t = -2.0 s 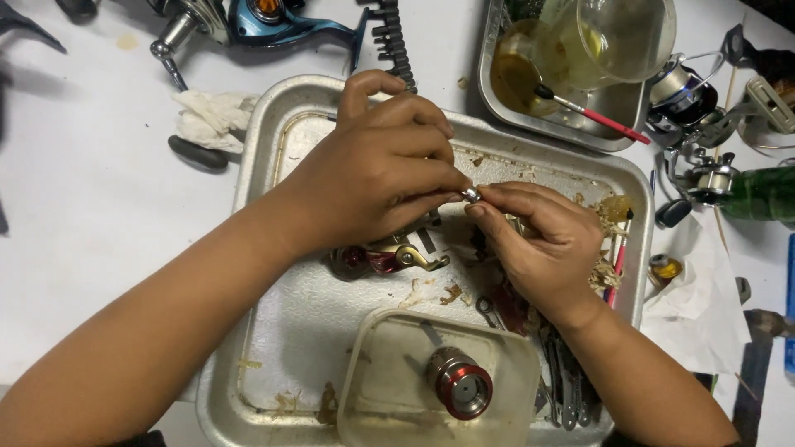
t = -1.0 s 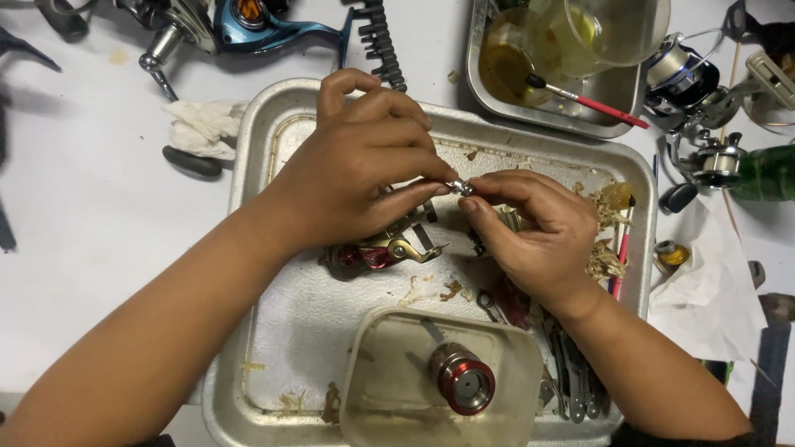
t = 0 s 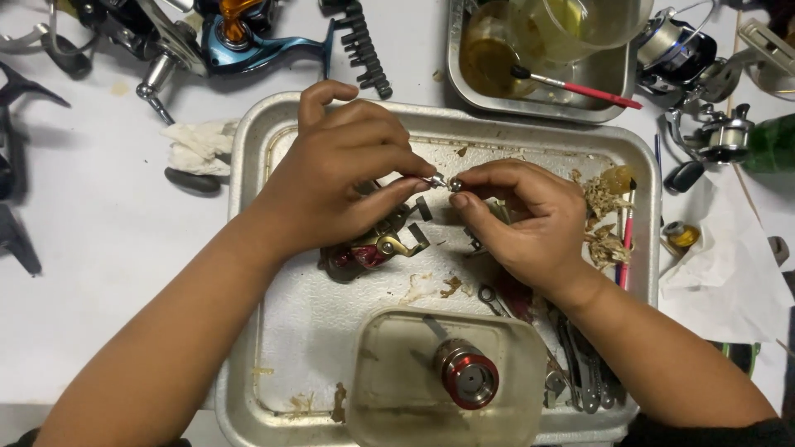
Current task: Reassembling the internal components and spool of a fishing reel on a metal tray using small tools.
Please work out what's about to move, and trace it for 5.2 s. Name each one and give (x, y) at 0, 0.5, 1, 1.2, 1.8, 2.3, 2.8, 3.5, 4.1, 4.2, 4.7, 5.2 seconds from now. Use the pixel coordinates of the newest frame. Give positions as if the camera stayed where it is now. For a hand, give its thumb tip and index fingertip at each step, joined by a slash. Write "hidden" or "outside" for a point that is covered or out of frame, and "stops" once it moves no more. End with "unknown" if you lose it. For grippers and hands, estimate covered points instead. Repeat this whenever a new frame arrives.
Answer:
bronze fishing reel with red bail wire: (370, 240) (375, 237) (375, 239) (374, 238) (372, 244) (371, 244) (369, 251) (381, 253) (395, 246) (398, 246) (403, 243) (391, 242)
small silver line roller: (456, 185) (473, 176) (475, 177) (467, 179) (446, 187) (442, 186) (442, 196) (443, 219) (433, 229) (431, 232) stops
left hand: (429, 185)/(427, 176) (427, 184)/(427, 174) (423, 187)/(424, 175) (424, 187)/(427, 175) (432, 189)/(430, 179) (433, 189)/(427, 182) (434, 206)/(432, 193) (436, 222)/(435, 180) (403, 270)/(398, 255) (406, 268)/(403, 259) (420, 263)/(417, 246) (415, 261)/(427, 221)
right hand: (457, 194)/(467, 180) (482, 184)/(468, 173) (487, 182)/(473, 177) (478, 180)/(466, 176) (460, 189)/(452, 174) (446, 202)/(453, 179) (449, 208)/(455, 181) (445, 236)/(444, 211) (442, 245)/(446, 224) (442, 249)/(442, 227) (442, 242)/(435, 225) (440, 243)/(434, 220)

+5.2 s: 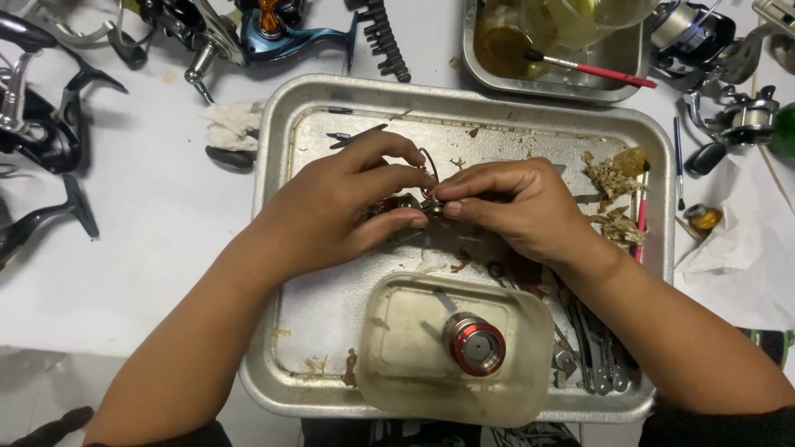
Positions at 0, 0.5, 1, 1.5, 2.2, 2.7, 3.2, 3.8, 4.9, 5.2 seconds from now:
bronze fishing reel with red bail wire: (400, 207) (399, 206) (402, 213) (399, 216) (401, 215) (399, 212) (394, 212) (399, 229) stops
red and silver spool: (475, 344) (475, 344) (475, 344) (475, 344) (490, 354) stops
left hand: (421, 222)/(433, 184) (417, 205)/(439, 171) (413, 198)/(418, 177) (413, 203)/(415, 184) (414, 215)/(421, 191) (404, 199)/(418, 174) (405, 192)/(416, 173) (417, 197)/(426, 181) (420, 206)/(424, 188) (418, 207)/(423, 188)
right hand: (448, 213)/(442, 190) (454, 203)/(450, 167) (541, 150)/(542, 143) (479, 390)/(470, 309) (485, 382)/(493, 328) (494, 213)/(485, 191) (428, 175)/(424, 158) (441, 196)/(439, 186) (435, 198)/(433, 198) (443, 196)/(442, 188)

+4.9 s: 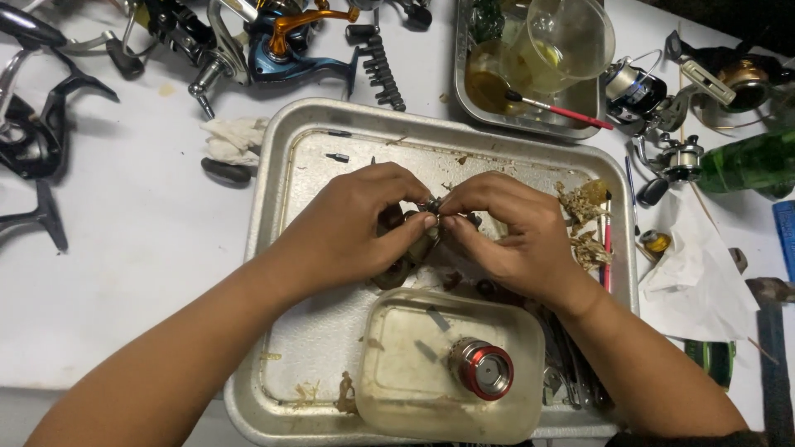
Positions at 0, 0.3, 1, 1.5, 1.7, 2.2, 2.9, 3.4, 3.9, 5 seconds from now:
bronze fishing reel with red bail wire: (405, 246) (406, 246) (415, 243) (410, 229) (412, 232) (416, 240) (410, 240) (411, 241) (411, 240) (417, 235)
long screwdriver with clear and red handle: (512, 240) (512, 240) (512, 240) (512, 240) (512, 240) (562, 234) (671, 221) (621, 222) (588, 265) (588, 287)
left hand: (427, 221)/(430, 206) (426, 222)/(428, 205) (421, 214)/(423, 194) (406, 187)/(399, 168) (409, 189)/(401, 170) (425, 205)/(419, 181) (425, 204)/(421, 180) (428, 205)/(422, 177) (427, 205)/(421, 178) (431, 212)/(427, 181)
right hand: (444, 214)/(441, 213) (449, 213)/(448, 205) (624, 146)/(623, 136) (646, 266)/(641, 271) (606, 263)/(601, 253) (515, 222)/(509, 197) (777, 270)/(762, 219) (699, 263)/(761, 226) (654, 332)/(716, 312) (686, 368)/(732, 364)

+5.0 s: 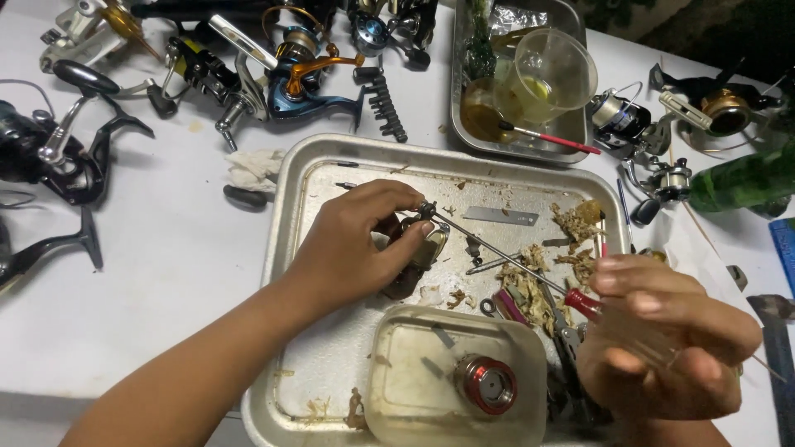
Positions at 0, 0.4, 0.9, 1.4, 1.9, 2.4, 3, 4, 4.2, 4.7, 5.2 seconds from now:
bronze fishing reel with red bail wire: (415, 252) (410, 245) (406, 241) (404, 238) (399, 233) (379, 206) (371, 198) (385, 196) (386, 192) (387, 196) (389, 198)
long screwdriver with clear and red handle: (571, 297) (570, 292) (553, 305) (552, 302) (544, 307) (557, 278) (524, 269) (518, 281) (504, 274) (500, 281) (498, 281)
left hand: (428, 231)/(423, 203) (426, 227)/(422, 202) (420, 224)/(415, 196) (418, 224)/(412, 200) (416, 220)/(410, 198) (404, 209)/(398, 182) (392, 198)/(385, 174) (400, 209)/(397, 188) stops
right hand: (660, 367)/(693, 357) (643, 359)/(718, 364) (611, 364)/(674, 373) (637, 373)/(657, 339) (585, 368)/(638, 378) (563, 299)/(578, 283) (531, 292)/(532, 269) (524, 289)/(508, 270) (505, 292)/(505, 267) (510, 293)/(495, 269) (507, 295)/(489, 270)

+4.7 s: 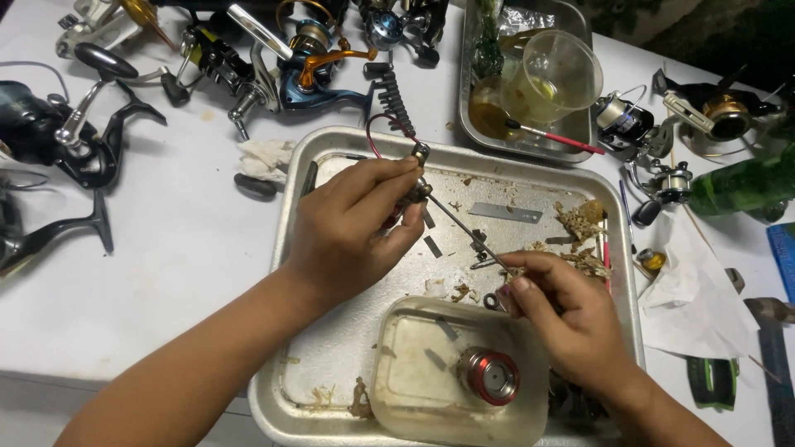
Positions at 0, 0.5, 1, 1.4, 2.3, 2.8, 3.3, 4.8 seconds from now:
bronze fishing reel with red bail wire: (404, 184) (406, 186) (410, 177) (413, 177) (402, 173) (399, 178) (436, 193) (554, 216)
long screwdriver with clear and red handle: (509, 273) (507, 273) (501, 274) (503, 283) (516, 257) (511, 282) stops
left hand: (413, 197)/(414, 172) (418, 201)/(417, 177) (423, 207)/(421, 185) (425, 206)/(423, 187) (394, 155)/(382, 133) (372, 153)/(373, 132) (421, 185)/(418, 161) (583, 171)/(599, 152)
right hand: (519, 285)/(504, 262) (516, 287)/(499, 262) (509, 295)/(500, 267) (514, 294)/(497, 267) (537, 290)/(518, 249) (642, 259)/(635, 236) (676, 282)/(675, 266) (583, 191)/(560, 156)

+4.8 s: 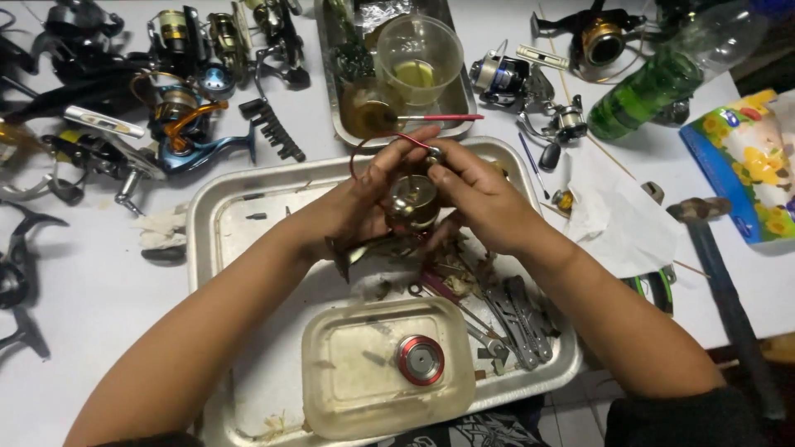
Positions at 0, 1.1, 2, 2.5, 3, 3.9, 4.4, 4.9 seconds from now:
bronze fishing reel with red bail wire: (410, 202) (345, 186) (351, 186) (354, 188) (357, 189) (347, 184) (342, 181) (340, 180)
steel multi-tool with bit driver: (518, 320) (514, 302) (511, 262) (490, 262) (487, 262) (490, 258) stops
left hand: (373, 169)/(435, 130) (328, 169)/(346, 139) (343, 170)/(363, 143) (350, 172)/(366, 143) (353, 173)/(366, 146) (362, 180)/(356, 138) (360, 182)/(352, 136) (359, 182)/(348, 134)
right hand: (434, 169)/(414, 141) (507, 322)/(530, 278) (486, 281)/(520, 226) (468, 274)/(482, 239) (469, 274)/(482, 244) (465, 276)/(485, 235) (466, 278)/(490, 234) (464, 276)/(488, 226)

